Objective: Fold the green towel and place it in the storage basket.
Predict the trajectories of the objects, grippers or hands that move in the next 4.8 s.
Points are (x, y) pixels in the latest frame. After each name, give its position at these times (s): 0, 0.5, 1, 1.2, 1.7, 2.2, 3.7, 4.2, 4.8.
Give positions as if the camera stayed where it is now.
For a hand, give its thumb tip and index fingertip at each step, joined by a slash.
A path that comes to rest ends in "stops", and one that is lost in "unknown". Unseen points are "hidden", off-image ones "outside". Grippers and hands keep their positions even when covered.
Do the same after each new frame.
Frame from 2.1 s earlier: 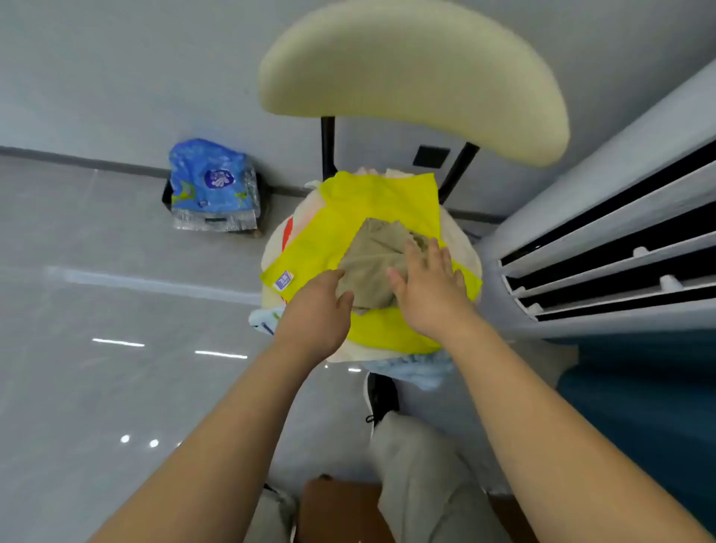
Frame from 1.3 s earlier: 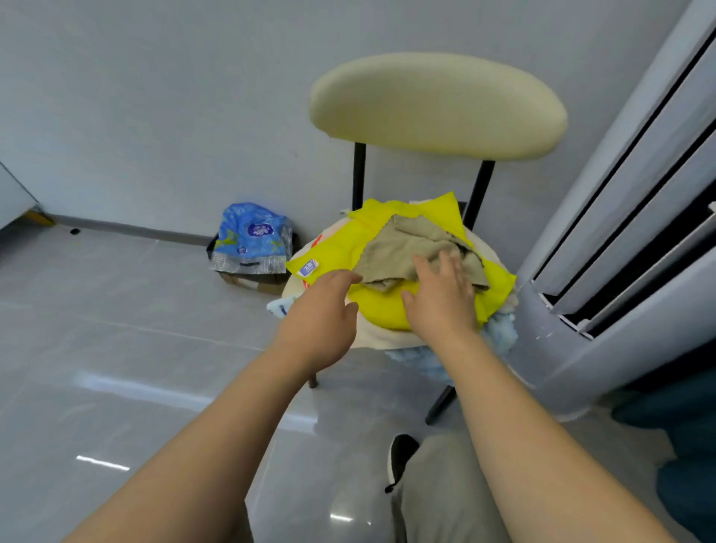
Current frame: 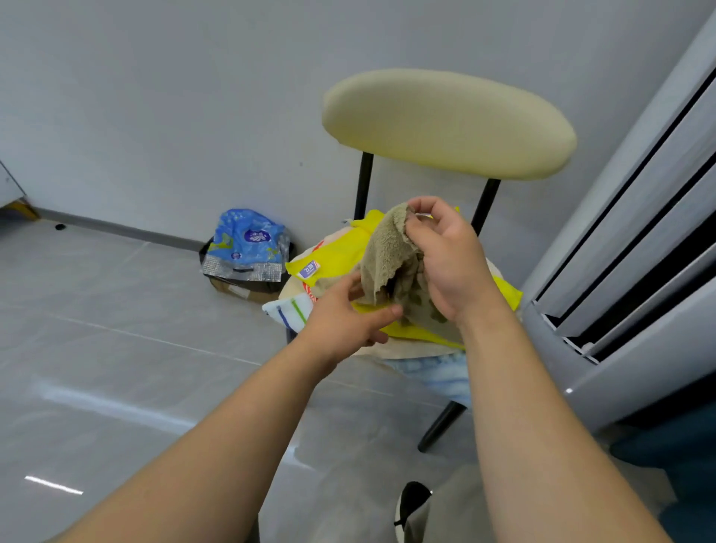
green floral towel: (401, 272) (355, 291) (274, 324) (241, 325) (232, 383) (243, 427) (260, 408) (250, 405) (256, 396)
left hand: (400, 307)/(385, 278) (290, 215)/(298, 248) (198, 319)/(184, 319) (117, 335)/(127, 337) (122, 312)/(107, 347) (130, 365)/(130, 344) (269, 372)/(259, 324) (240, 345)/(243, 335) (221, 332)/(225, 326)
right hand: (403, 214)/(404, 212) (383, 225)/(388, 238) (333, 251)/(326, 263) (300, 276)/(298, 283) (271, 309)/(277, 321) (227, 441)/(258, 420) (256, 363)/(268, 337) (252, 406)/(261, 385) (260, 386)/(247, 381)

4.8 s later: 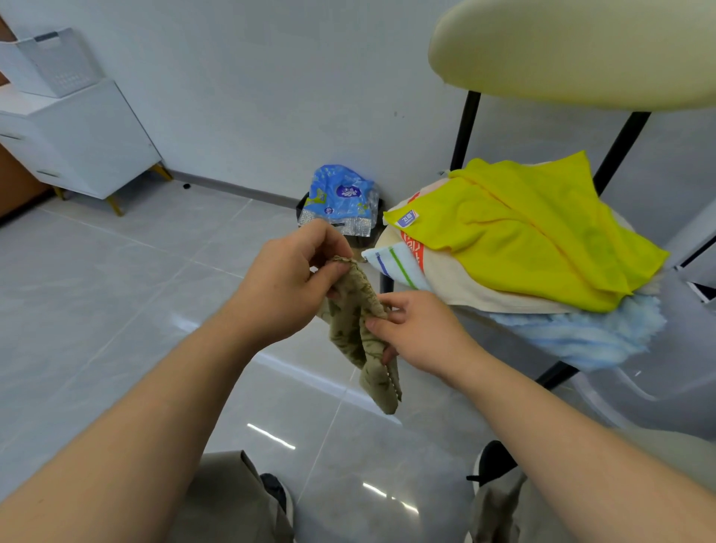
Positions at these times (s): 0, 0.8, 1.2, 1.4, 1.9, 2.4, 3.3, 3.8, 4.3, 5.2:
green floral towel: (360, 330) (370, 352) (377, 352) (364, 345) (358, 323) (353, 321) (353, 326) (352, 318) (357, 306) (388, 258)
left hand: (340, 264)/(344, 257) (362, 296)/(367, 290) (376, 294)/(360, 293) (380, 323)/(338, 300) (338, 285)/(367, 264) (336, 309)/(342, 307) (363, 324)/(365, 300) (354, 286)/(364, 287) (358, 279)/(352, 273) (292, 234)/(284, 244)
right hand: (368, 320)/(356, 314) (367, 296)/(377, 311) (391, 311)/(391, 327) (393, 309)/(388, 323) (381, 284)/(389, 300) (370, 322)/(379, 311) (383, 305)/(387, 300) (374, 307)/(380, 288) (383, 280)/(401, 286) (485, 213)/(496, 214)

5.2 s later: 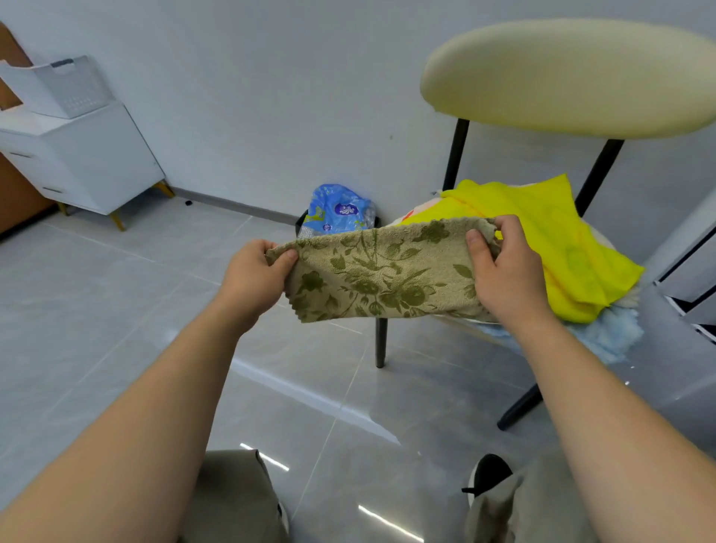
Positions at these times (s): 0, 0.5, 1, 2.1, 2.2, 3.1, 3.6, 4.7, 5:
green floral towel: (383, 271) (386, 277) (398, 258) (395, 322) (393, 327) (389, 321) (386, 330) (386, 322) (381, 355)
left hand: (294, 248)/(286, 257) (303, 266)/(287, 255) (310, 232)/(313, 218) (365, 289)/(368, 250) (372, 297)/(376, 254) (419, 336)/(404, 246) (367, 311)/(384, 261) (380, 293)/(376, 291) (383, 317)/(376, 329)
right hand: (471, 230)/(480, 231) (471, 245)/(459, 246) (507, 220)/(510, 217) (416, 270)/(426, 252) (408, 276)/(412, 248) (412, 297)/(395, 254) (396, 297)/(409, 291) (404, 283)/(405, 273) (385, 309)/(394, 284)

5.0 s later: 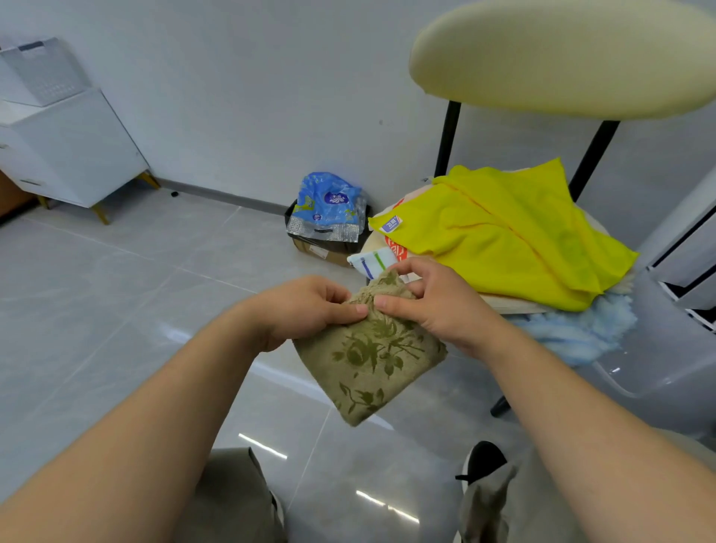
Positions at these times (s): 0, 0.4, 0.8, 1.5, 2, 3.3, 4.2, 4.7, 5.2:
green floral towel: (369, 349) (334, 284) (333, 284) (339, 293) (320, 281) (334, 284) (330, 287) (340, 295) (379, 291)
left hand: (371, 310)/(365, 323) (317, 247)/(318, 257) (312, 249)/(315, 260) (316, 248)/(312, 272) (314, 254)/(310, 262) (309, 253)/(319, 251) (300, 242)/(308, 249) (312, 253)/(318, 270) (345, 275)/(355, 280)
right hand: (373, 302)/(382, 276) (379, 274)/(388, 284) (360, 313)/(364, 300) (376, 324)/(368, 336) (366, 364)/(373, 279) (362, 306)/(381, 288) (359, 308)/(378, 324) (383, 279)/(380, 284) (433, 257)/(427, 268)

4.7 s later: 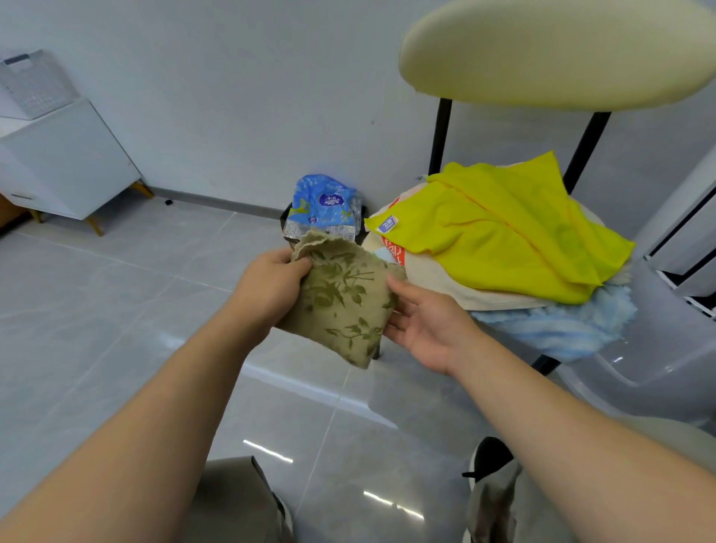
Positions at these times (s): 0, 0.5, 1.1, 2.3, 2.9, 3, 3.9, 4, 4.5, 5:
green floral towel: (339, 298) (378, 292) (376, 298) (384, 309) (374, 297) (373, 295) (374, 285) (373, 301) (357, 368) (264, 323)
left hand: (309, 258)/(316, 275) (344, 278)/(354, 282) (333, 251)/(337, 273) (347, 266)/(354, 286) (344, 293)/(353, 290) (341, 292)/(354, 286) (321, 262)/(347, 271) (335, 269)/(347, 291) (340, 359)/(343, 364) (226, 313)/(233, 329)
right hand: (382, 280)/(379, 285) (431, 256)/(425, 268) (426, 251)/(423, 271) (427, 253)/(412, 284) (400, 293)/(394, 293) (404, 290)/(394, 291) (431, 260)/(416, 270) (411, 261)/(416, 285) (379, 372)/(375, 370) (302, 317)/(296, 317)

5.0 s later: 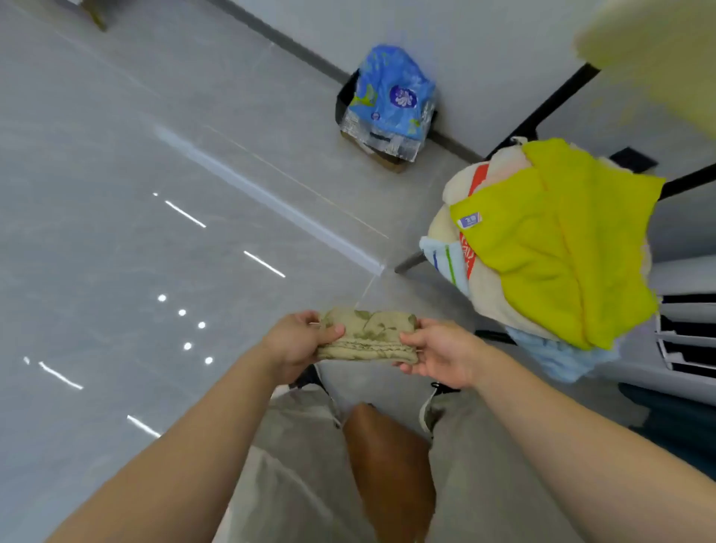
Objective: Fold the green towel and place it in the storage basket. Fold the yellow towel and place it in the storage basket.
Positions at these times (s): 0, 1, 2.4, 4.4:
green floral towel: (368, 336) outside outside outside
left hand: (345, 330)/(339, 325) outside outside outside
right hand: (398, 341)/(390, 334) outside outside outside

